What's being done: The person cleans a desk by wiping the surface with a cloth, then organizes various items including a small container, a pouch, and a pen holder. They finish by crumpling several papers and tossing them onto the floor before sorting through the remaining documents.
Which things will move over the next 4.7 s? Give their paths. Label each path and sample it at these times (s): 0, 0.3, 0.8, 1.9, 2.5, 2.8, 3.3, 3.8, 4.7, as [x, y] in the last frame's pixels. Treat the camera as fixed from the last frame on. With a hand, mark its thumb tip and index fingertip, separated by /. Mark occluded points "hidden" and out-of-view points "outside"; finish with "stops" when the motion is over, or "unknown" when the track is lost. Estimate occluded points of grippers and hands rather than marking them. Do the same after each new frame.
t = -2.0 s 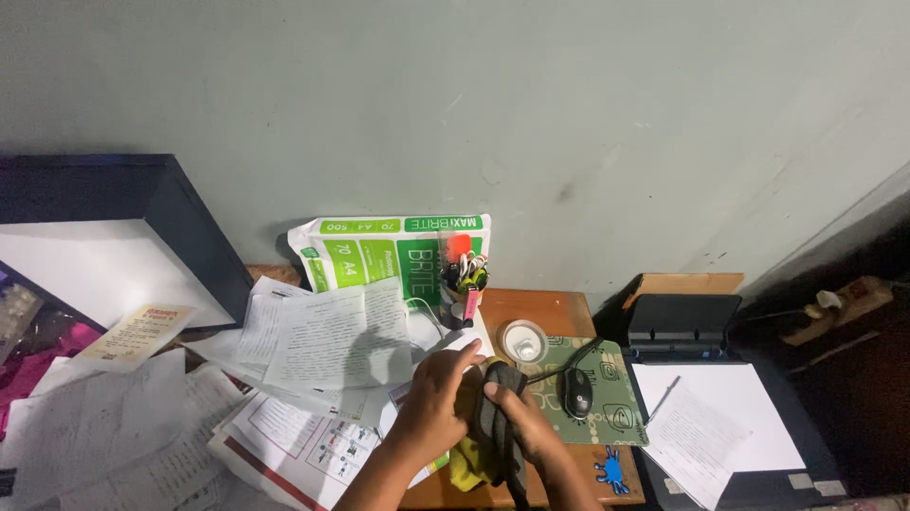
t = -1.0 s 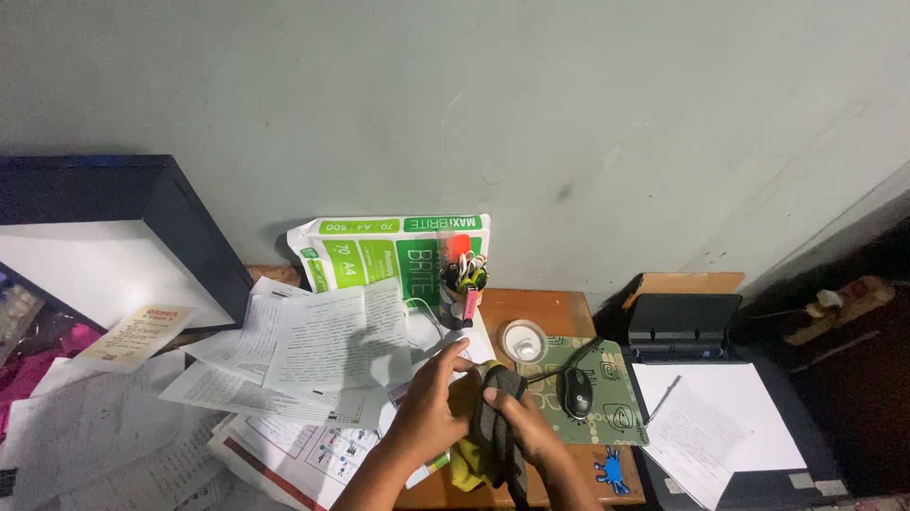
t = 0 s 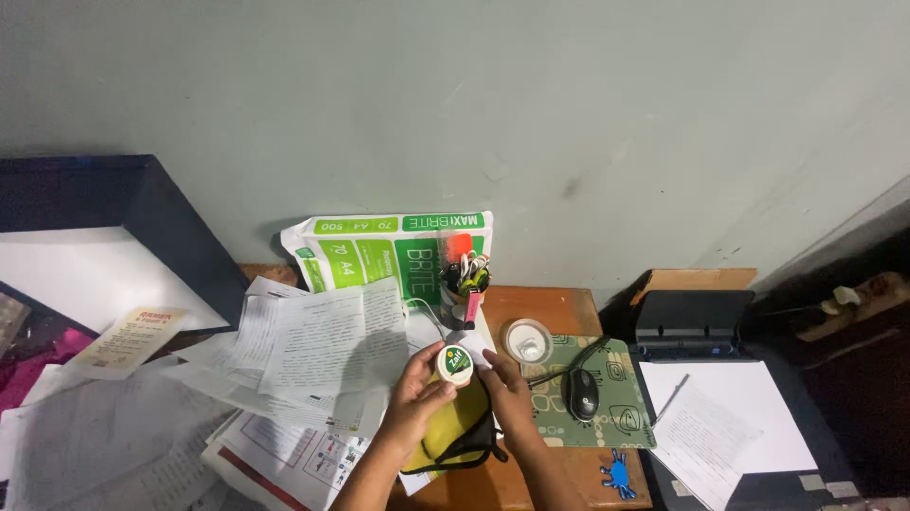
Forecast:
yellow and grey cleaning cloth: [452, 429] [433, 414] stops
small white jar with green label: [455, 363] [474, 372] [525, 360] [529, 334] [498, 359] [450, 371] [398, 383] stops
clear round plastic container: [528, 342] [528, 342] [528, 342] [528, 337] [496, 364] [448, 375] [394, 388] [394, 389] [387, 385]
left hand: [452, 387]/[442, 345] [471, 390]/[465, 354] [508, 377]/[502, 352] [522, 340]/[518, 333] [474, 378]/[464, 358] [423, 394]/[414, 373] [379, 405]/[367, 388] [386, 409]/[359, 384] [542, 407]/[542, 390]
right hand: [485, 370]/[484, 354] [479, 403]/[488, 355] [524, 377]/[537, 345] [552, 343]/[551, 324] [529, 371]/[528, 348] [476, 383]/[475, 354] [419, 400]/[419, 371] [425, 396]/[432, 366] [584, 399]/[600, 386]

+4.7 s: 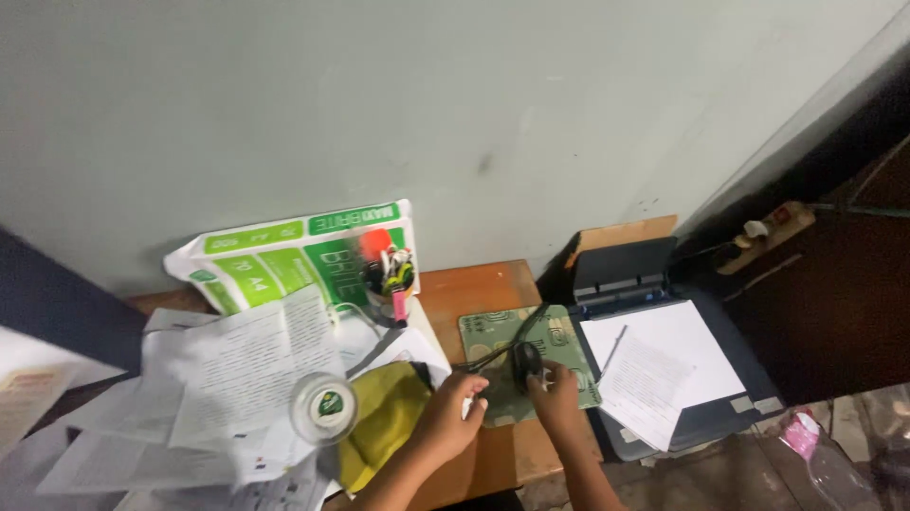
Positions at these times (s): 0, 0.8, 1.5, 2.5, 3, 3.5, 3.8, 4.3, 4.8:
black computer mouse: [528, 365] [566, 352] [581, 356] [659, 366] [647, 372] [632, 374] stops
green patterned mouse pad: [523, 363] [519, 362] [541, 367] [639, 369] [633, 369] [633, 378] stops
left hand: [484, 401]/[482, 385] [524, 407]/[502, 384] [525, 399]/[504, 386] [638, 411]/[624, 394] [630, 415]/[616, 398] [581, 401]/[579, 389] [495, 351]/[492, 331] [458, 403]/[449, 361] [462, 403]/[449, 356]
right hand: [531, 378]/[545, 363] [557, 363]/[575, 355] [573, 364]/[592, 362] [653, 386]/[681, 362] [639, 389]/[666, 372] [616, 384]/[666, 364] [544, 371]/[542, 369] [463, 374]/[464, 384] [467, 371]/[470, 382]

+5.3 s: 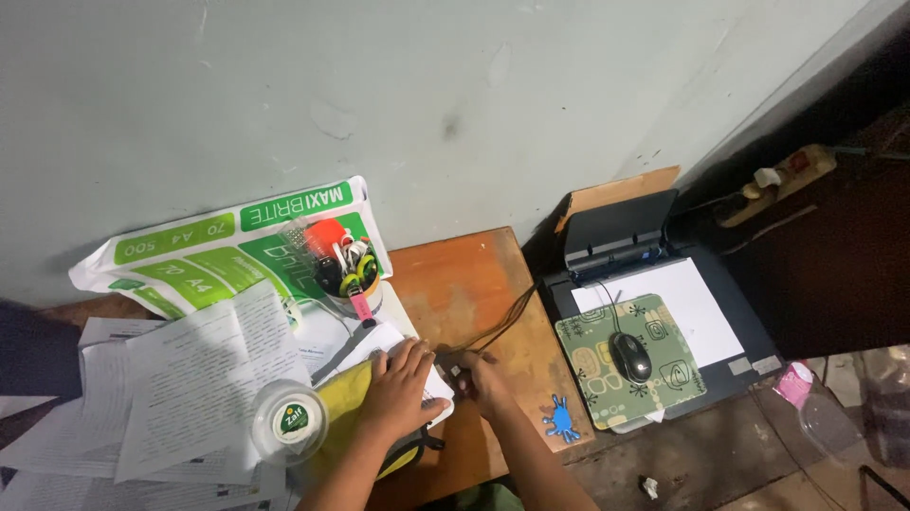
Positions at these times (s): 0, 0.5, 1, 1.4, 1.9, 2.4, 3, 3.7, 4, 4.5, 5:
yellow and grey cleaning cloth: [344, 412] [344, 412] [344, 412] [344, 412] [344, 412] [344, 412] [344, 412] [344, 412] [371, 415] [463, 360] [509, 365]
black USB cables: [476, 346] [474, 339] [475, 337] [498, 332] [602, 304] [630, 317] [611, 308] [635, 319] stops
left hand: [444, 406]/[428, 354] [446, 405]/[428, 354] [446, 404]/[429, 355] [444, 400]/[436, 349] [514, 366]/[512, 337] [596, 386]/[604, 358] [578, 392]/[582, 368] [358, 398]/[361, 372] [351, 421]/[336, 387] [363, 429]/[339, 386] [419, 417]/[415, 375]
right hand: [462, 357]/[460, 360] [450, 350]/[443, 356] [449, 351]/[446, 360] [483, 336]/[481, 348] [600, 313]/[598, 329] [662, 327]/[650, 327] [644, 320]/[634, 318] [416, 366]/[417, 354] [372, 411]/[398, 374] [491, 343]/[496, 317] [512, 354]/[553, 331]

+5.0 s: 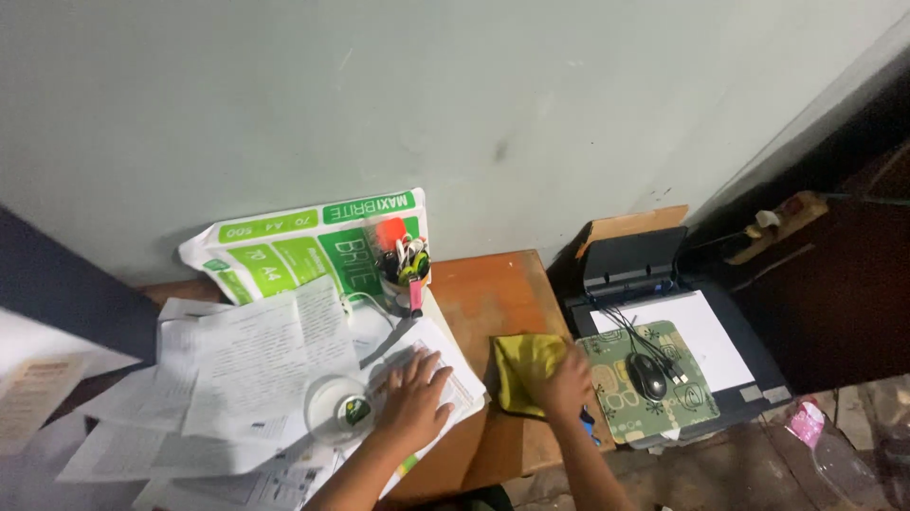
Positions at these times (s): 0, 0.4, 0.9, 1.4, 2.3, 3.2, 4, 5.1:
yellow and grey cleaning cloth: [529, 372] [522, 326] [465, 277] [476, 317] [585, 448] [465, 270] [548, 318] [598, 392]
left hand: [449, 407]/[447, 368] [461, 348]/[458, 341] [454, 351]/[449, 342] [449, 350]/[448, 340] [465, 354]/[468, 348] [463, 346]/[450, 307] [495, 346]/[481, 311] [504, 407]/[505, 385]
right hand: [532, 362]/[570, 342] [510, 335]/[522, 309] [447, 291]/[445, 263] [461, 338]/[448, 311] [562, 455]/[556, 438] [450, 292]/[438, 264] [532, 326]/[534, 300] [603, 406]/[595, 375]

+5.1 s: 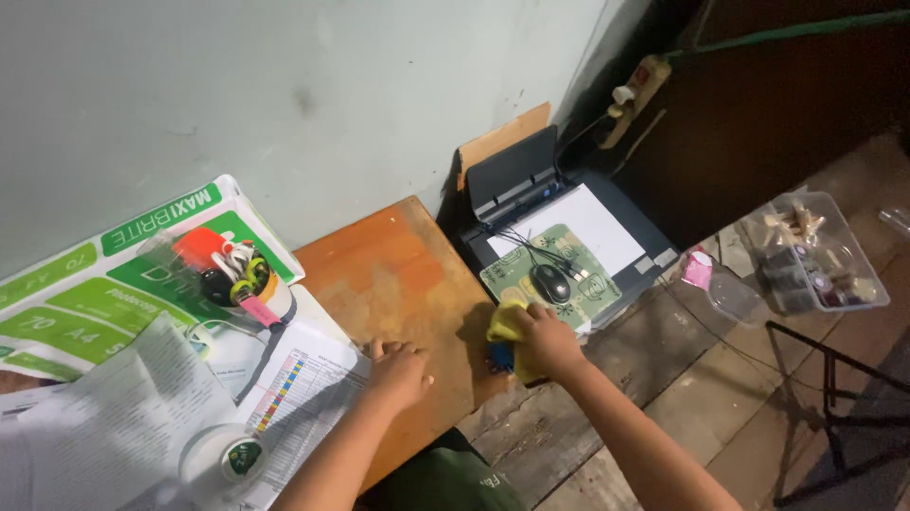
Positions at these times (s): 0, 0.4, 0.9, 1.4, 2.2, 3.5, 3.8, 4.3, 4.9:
yellow and grey cleaning cloth: [518, 335] [458, 299] [407, 229] [353, 255] [463, 372] [419, 379] [414, 359] stops
pen holder filled with stationery: [242, 281] [242, 281] [242, 281] [242, 281] [242, 281] [242, 281] [242, 281] [237, 286] [327, 222]
left hand: [429, 383]/[426, 361] [395, 337]/[387, 327] [380, 319]/[372, 300] [341, 282]/[337, 269] [392, 341]/[394, 325] [367, 403]/[365, 393] [275, 350]/[268, 341] [207, 309]/[228, 300] [289, 244]/[305, 230]
right hand: [525, 347]/[511, 319] [444, 316]/[442, 283] [378, 239]/[385, 208] [335, 293]/[319, 255] [446, 407]/[429, 371] [398, 384]/[398, 350] [344, 343]/[342, 311] [246, 341]/[267, 265] [332, 263]/[353, 210]

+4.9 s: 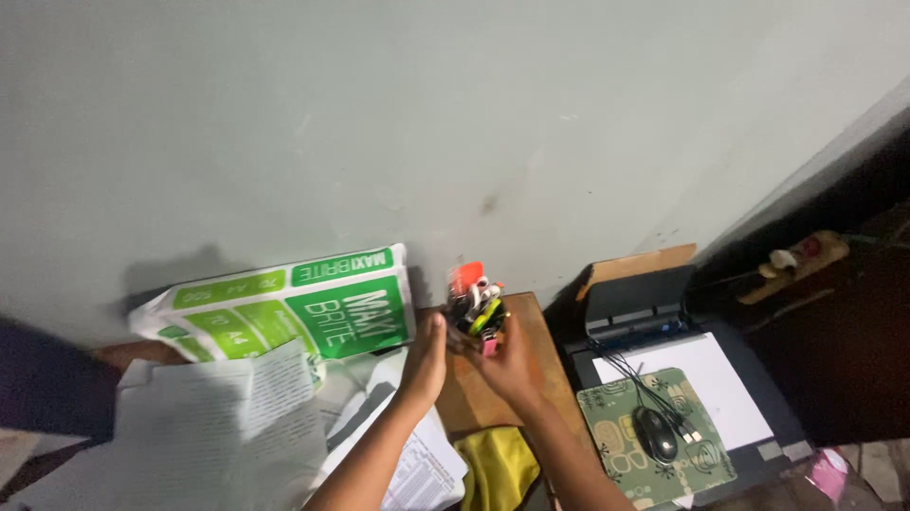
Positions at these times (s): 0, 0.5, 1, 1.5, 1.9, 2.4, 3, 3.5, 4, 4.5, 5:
pen holder filled with stationery: [476, 312] [534, 283] [543, 276] stops
white sheet of paper with text: [220, 423] [220, 423] [220, 423] [220, 423] [220, 423] [220, 423] [220, 423] [220, 423] [224, 401] [245, 411] [259, 471]
left hand: [437, 321]/[445, 305] [498, 282]/[510, 285] [508, 275]/[516, 284] [497, 304]/[494, 322] [413, 368]/[411, 359] [298, 448]/[299, 429] [170, 504]/[162, 484] outside/[160, 460] outside/[167, 470] outside/[197, 503] [150, 509]/[152, 465]
right hand: [463, 346]/[495, 302] [520, 314]/[547, 274] [531, 307]/[553, 271] [538, 346]/[575, 325] [484, 378]/[488, 367] [377, 413]/[375, 402] [276, 457]/[274, 445] [249, 432]/[258, 394] [244, 414]/[284, 381] [264, 431]/[262, 406] [306, 489]/[297, 452]

